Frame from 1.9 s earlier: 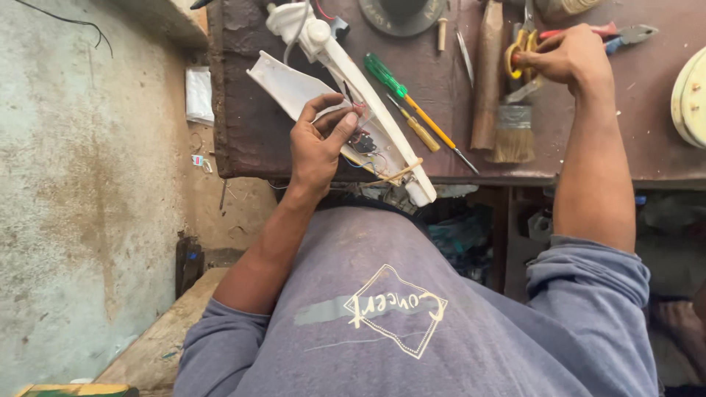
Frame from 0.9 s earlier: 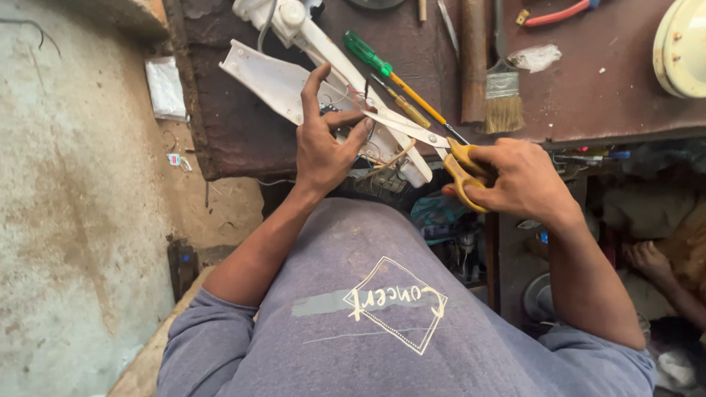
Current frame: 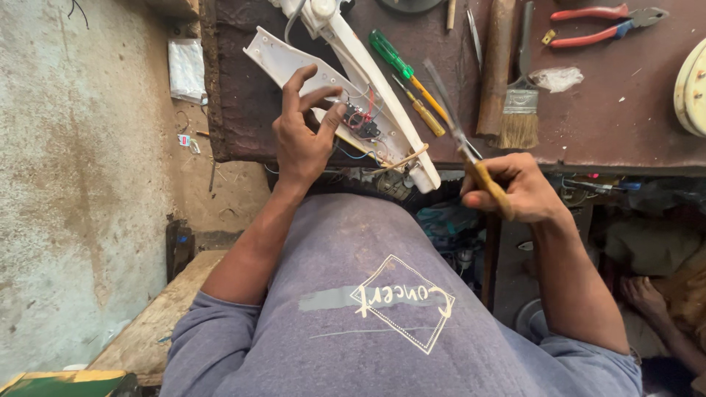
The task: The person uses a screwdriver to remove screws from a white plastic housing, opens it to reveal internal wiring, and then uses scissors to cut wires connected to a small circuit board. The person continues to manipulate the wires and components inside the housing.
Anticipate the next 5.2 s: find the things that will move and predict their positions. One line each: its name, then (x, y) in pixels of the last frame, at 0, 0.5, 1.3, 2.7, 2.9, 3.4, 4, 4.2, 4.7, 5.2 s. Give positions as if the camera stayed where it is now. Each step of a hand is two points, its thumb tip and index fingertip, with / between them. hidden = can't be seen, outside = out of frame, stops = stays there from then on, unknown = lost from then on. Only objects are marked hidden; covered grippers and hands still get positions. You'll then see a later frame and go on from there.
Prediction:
yellow-handled scissors: (463, 146) (460, 157) (429, 164) (412, 177) (407, 154) (414, 152) (412, 160) (414, 156) (403, 174) (400, 164)
white plastic housing cover with black switch board and wires: (318, 88) (320, 86) (312, 85) (307, 77) (305, 74) (307, 77) (314, 80) stops
left hand: (344, 107)/(311, 68) (367, 124)/(360, 77) (351, 97)/(350, 82) (356, 93)/(355, 81) (359, 95)/(353, 87) (357, 101)/(354, 89) (363, 107)/(361, 97) (361, 106)/(359, 98) stops
right hand: (467, 205)/(468, 195) (456, 205)/(457, 202) (434, 213)/(451, 205) (424, 221)/(429, 215) (417, 198)/(422, 198) (430, 185)/(434, 197) (426, 188)/(430, 204) (430, 186)/(432, 204) (428, 191)/(419, 223) (409, 189)/(414, 211)

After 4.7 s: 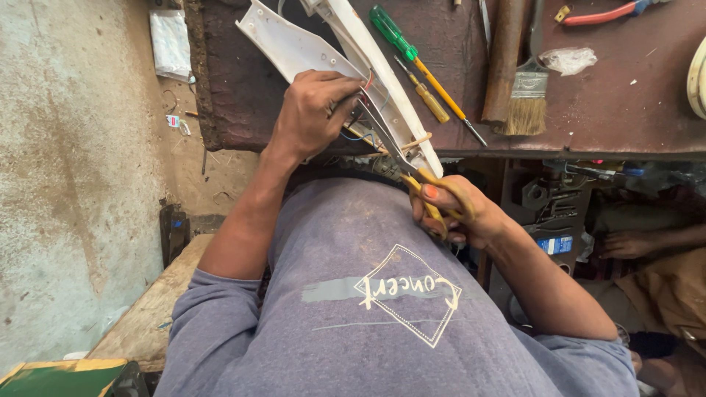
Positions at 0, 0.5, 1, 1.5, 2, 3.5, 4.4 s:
yellow-handled scissors: (406, 168) (403, 156) (407, 156) (404, 148) (409, 131) stops
left hand: (357, 99)/(362, 84) (357, 96)/(358, 82) (364, 96)/(361, 90) (359, 96)/(358, 88) (341, 75)/(351, 62) (349, 72)/(357, 60) (358, 69)/(356, 62)
right hand: (432, 186)/(422, 217) (412, 183)/(416, 205) (396, 194)/(414, 200) (397, 188)/(412, 192) (422, 163)/(425, 177) (419, 159)/(421, 172) (419, 160)/(419, 175)

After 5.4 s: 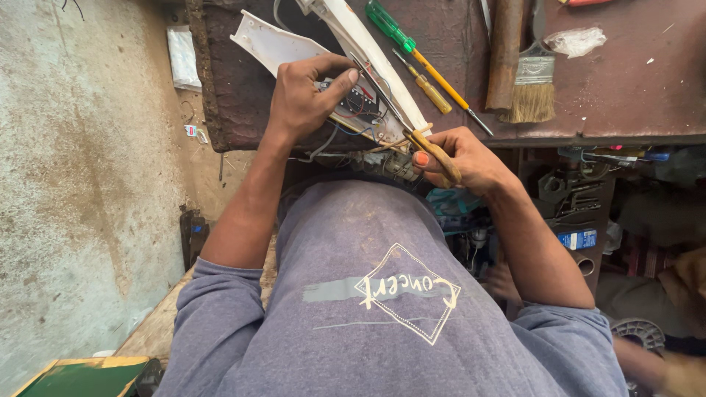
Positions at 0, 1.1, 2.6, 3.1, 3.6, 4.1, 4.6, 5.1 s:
yellow-handled scissors: (405, 126) (399, 131) (399, 135) (395, 135) (397, 137) (396, 138) (391, 133) (505, 51)
white plastic housing cover with black switch board and wires: (311, 72) (310, 68) (305, 57) (307, 58) (306, 57) (307, 58) (302, 61) (310, 80)
left hand: (353, 72)/(352, 64) (351, 81)/(349, 78) (361, 93)/(359, 87) (361, 97)/(359, 91) (359, 100)/(356, 97) (363, 100)/(359, 96) (360, 105)/(356, 96) (338, 95)/(340, 92)
right hand: (415, 158)/(422, 172) (410, 160)/(416, 177) (432, 154)/(418, 183) (420, 153)/(413, 181) (427, 153)/(423, 182) (428, 158)/(422, 186) (417, 164)/(415, 178) (488, 86)/(504, 85)

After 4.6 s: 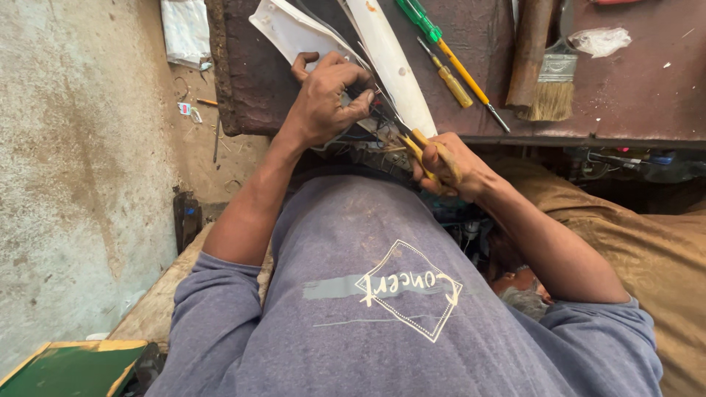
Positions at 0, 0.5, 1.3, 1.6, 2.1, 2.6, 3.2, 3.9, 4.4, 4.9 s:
yellow-handled scissors: (403, 128) (527, 48) (575, 72) stops
white plastic housing cover with black switch board and wires: (313, 47) (321, 68) (360, 80) (368, 93) (376, 101) (344, 113) (346, 109) (347, 105) (349, 105) (361, 102)
long white plastic fan body with motor: (390, 57) (390, 57) (439, 55) (439, 63) (444, 71) (449, 72) (444, 71) (457, 76) stops
left hand: (371, 97)/(367, 87) (350, 85)/(352, 82) (368, 86)/(361, 53) (359, 78)/(370, 55) (340, 65)/(371, 61) (309, 76)/(329, 72) (364, 92)/(377, 79) (409, 125)/(413, 115) (399, 110)/(411, 63) (377, 79)/(395, 47)
right hand: (425, 161)/(422, 175) (504, 85)/(519, 83) (440, 122)/(419, 102) (446, 113)/(448, 102) (447, 147)/(453, 134) (491, 117)/(504, 107) (426, 141)/(434, 126) (555, 107)/(562, 100) (534, 127)/(546, 113) (483, 123)/(503, 108)

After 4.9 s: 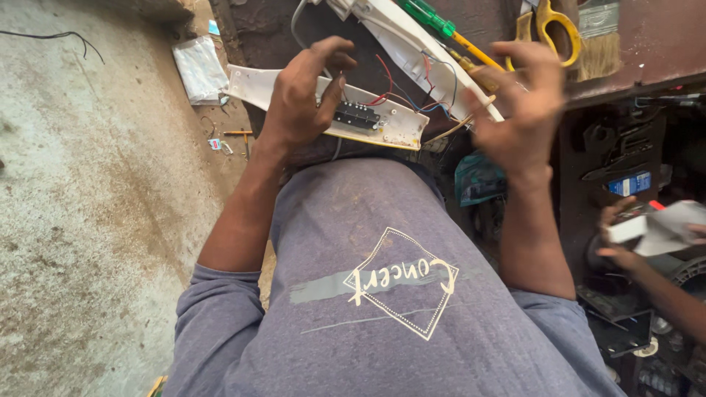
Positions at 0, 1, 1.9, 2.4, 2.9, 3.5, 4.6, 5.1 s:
yellow-handled scissors: (541, 15) (541, 15) (541, 15) (541, 15) (529, 34) (448, 179) (432, 139) (424, 130)
white plastic housing cover with black switch board and wires: (329, 106) (322, 111) (317, 103) (327, 97) (327, 95) (327, 94) (339, 96) (337, 99)
left hand: (341, 78)/(345, 43) (374, 104)/(374, 95) (388, 106)/(383, 96) (366, 133)/(365, 119) (386, 97)/(383, 82) (381, 100)/(397, 67) (389, 101)/(393, 94) (387, 86)/(391, 87)
right hand: (463, 93)/(478, 72) (404, 90)/(411, 76) (550, 85)/(569, 65) (550, 56)/(567, 39) (526, 45)/(555, 35) (451, 237)/(459, 212) (415, 191)/(424, 181) (429, 181)/(411, 179)

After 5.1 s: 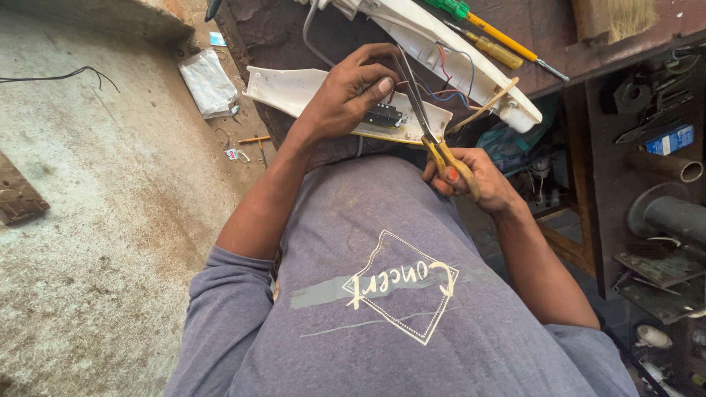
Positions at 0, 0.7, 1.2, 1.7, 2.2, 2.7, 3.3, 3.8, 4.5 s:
white plastic housing cover with black switch board and wires: (344, 105) (347, 110) (359, 112) (362, 113) (360, 118) (358, 114) (356, 121) (357, 119) (348, 117)
left hand: (393, 85)/(398, 84) (404, 95)/(402, 98) (403, 101)/(405, 98) (384, 64)/(379, 25) (384, 87)/(376, 39) (387, 87)/(386, 50) (383, 93)/(388, 57) (380, 82)/(387, 68) (407, 100)/(401, 86)

